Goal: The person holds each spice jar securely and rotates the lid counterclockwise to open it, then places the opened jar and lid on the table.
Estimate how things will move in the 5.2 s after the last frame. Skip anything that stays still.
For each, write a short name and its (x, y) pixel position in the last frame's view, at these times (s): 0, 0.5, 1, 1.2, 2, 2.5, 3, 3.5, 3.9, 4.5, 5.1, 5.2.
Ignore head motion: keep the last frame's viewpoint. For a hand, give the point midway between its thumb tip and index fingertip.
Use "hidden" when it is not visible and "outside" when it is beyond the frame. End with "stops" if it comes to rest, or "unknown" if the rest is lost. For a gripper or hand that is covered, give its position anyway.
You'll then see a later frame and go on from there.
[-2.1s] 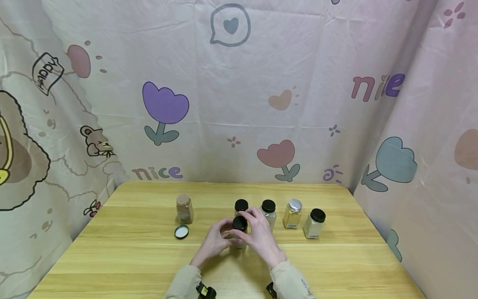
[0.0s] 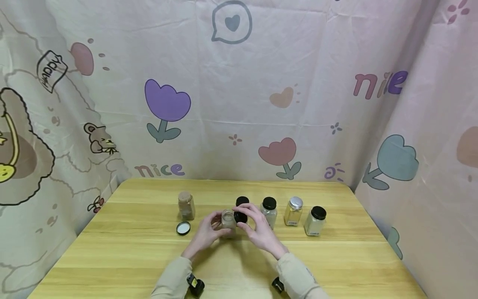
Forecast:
glass jar of gray-beige spice: (229, 223) (217, 214) (213, 209) (211, 207) stops
black jar lid: (240, 217) (235, 220) (228, 223) (224, 223) (216, 225) (213, 226) (211, 227) (208, 226) stops
left hand: (224, 224) (212, 212) (206, 207) (204, 205) (193, 203) (191, 205) (191, 207) (190, 208) (190, 209) (190, 206) (195, 206) (199, 207)
right hand: (230, 219) (225, 223) (219, 226) (216, 227) (207, 227) (205, 227) (205, 227) (203, 227) (205, 227) (204, 223) (217, 216) (221, 215)

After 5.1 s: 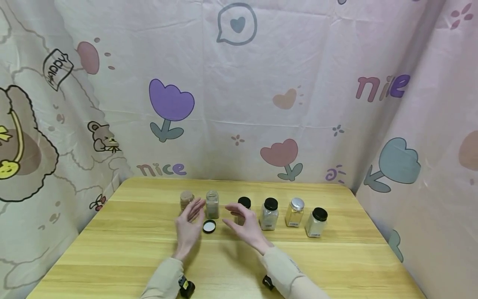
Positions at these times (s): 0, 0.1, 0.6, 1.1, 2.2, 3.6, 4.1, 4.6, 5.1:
glass jar of dark brown spice: (243, 215) (243, 215) (243, 215) (243, 215) (244, 216) (247, 231) stops
black jar lid: (244, 202) (244, 202) (244, 202) (244, 202) (244, 205) (248, 216) stops
left hand: (197, 206) (201, 206) (221, 208) (233, 210) (239, 213) (245, 230) stops
right hand: (219, 216) (223, 215) (238, 212) (244, 208) (248, 209) (238, 218) stops

